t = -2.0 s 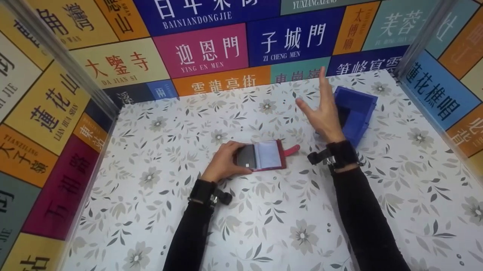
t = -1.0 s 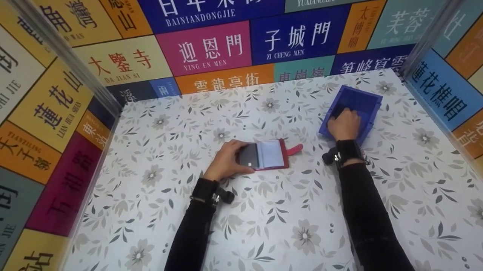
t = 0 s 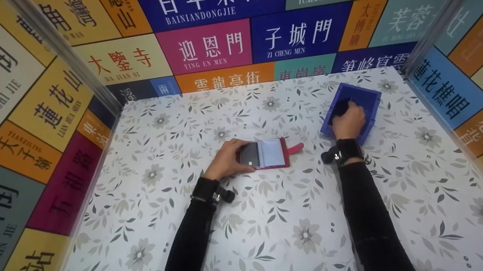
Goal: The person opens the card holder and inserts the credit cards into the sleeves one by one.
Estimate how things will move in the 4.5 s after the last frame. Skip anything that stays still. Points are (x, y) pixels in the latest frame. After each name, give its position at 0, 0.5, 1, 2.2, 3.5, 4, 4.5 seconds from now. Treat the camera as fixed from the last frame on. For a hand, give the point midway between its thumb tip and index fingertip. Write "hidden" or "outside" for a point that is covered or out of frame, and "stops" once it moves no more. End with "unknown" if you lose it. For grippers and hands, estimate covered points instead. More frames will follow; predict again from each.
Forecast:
black chip credit card: (343, 108) (347, 106) (354, 104) (352, 93) (298, 100) (273, 117) (266, 124)
left hand: (257, 153) (256, 153) (256, 153) (257, 153) (256, 153) (257, 153) (252, 133)
right hand: (346, 106) (348, 105) (355, 105) (359, 94) (308, 101) (284, 117) (277, 123)

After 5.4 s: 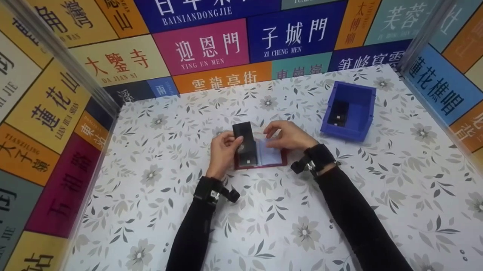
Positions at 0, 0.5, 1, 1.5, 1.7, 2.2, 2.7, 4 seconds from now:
right hand: (270, 137) (277, 145) stops

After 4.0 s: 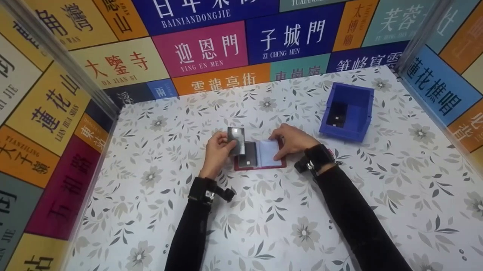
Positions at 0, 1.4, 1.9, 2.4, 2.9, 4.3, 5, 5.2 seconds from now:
black chip credit card: (236, 141) (251, 152) (257, 154) (260, 154) (266, 153) stops
left hand: (238, 138) (254, 144) (260, 144) (261, 148) (267, 148) (257, 153) stops
right hand: (277, 147) (276, 146) (276, 146) (276, 146) (276, 146) (274, 146) (269, 139) (269, 137)

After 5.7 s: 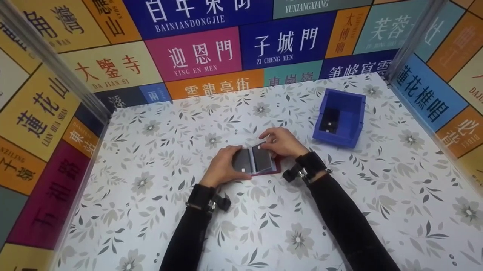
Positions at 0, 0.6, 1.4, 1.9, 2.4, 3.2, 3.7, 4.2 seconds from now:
black chip credit card: (262, 158) (246, 157) hidden hidden hidden hidden hidden hidden
black chip credit card: (330, 120) (330, 120) (328, 117) (328, 115) (328, 116) (331, 110) (338, 98) (332, 99)
right hand: (265, 139) (255, 148) (333, 94) (328, 121) (331, 118) (341, 104) (349, 88) (343, 90)

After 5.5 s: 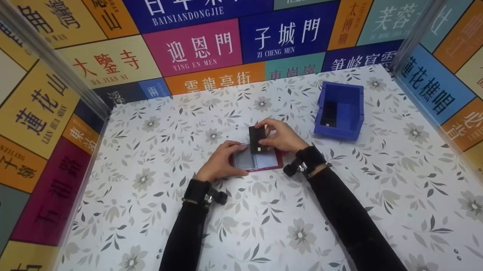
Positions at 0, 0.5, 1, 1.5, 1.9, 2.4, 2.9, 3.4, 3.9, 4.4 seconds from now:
black chip credit card: (258, 139) (260, 150) (257, 152) (253, 153) (251, 154) (244, 155) stops
right hand: (262, 132) (264, 143) (263, 145) (259, 147) (257, 146) (253, 144) (252, 145) (270, 146) (274, 149) (331, 92)

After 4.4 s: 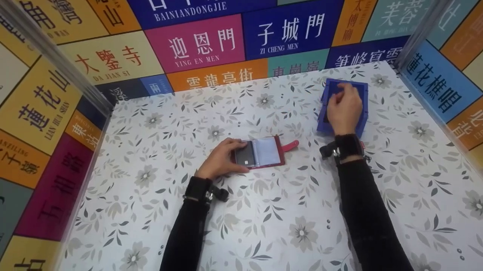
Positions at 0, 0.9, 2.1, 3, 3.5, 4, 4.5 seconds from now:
black chip credit card: (332, 109) (331, 106) (342, 92) (334, 86) (346, 91) (339, 94) (296, 102)
left hand: (252, 153) (253, 153) (252, 154) (252, 154) (253, 153) (252, 154) (253, 143)
right hand: (335, 89) (336, 103) (353, 91) (346, 82) (352, 87) (348, 90) (302, 99)

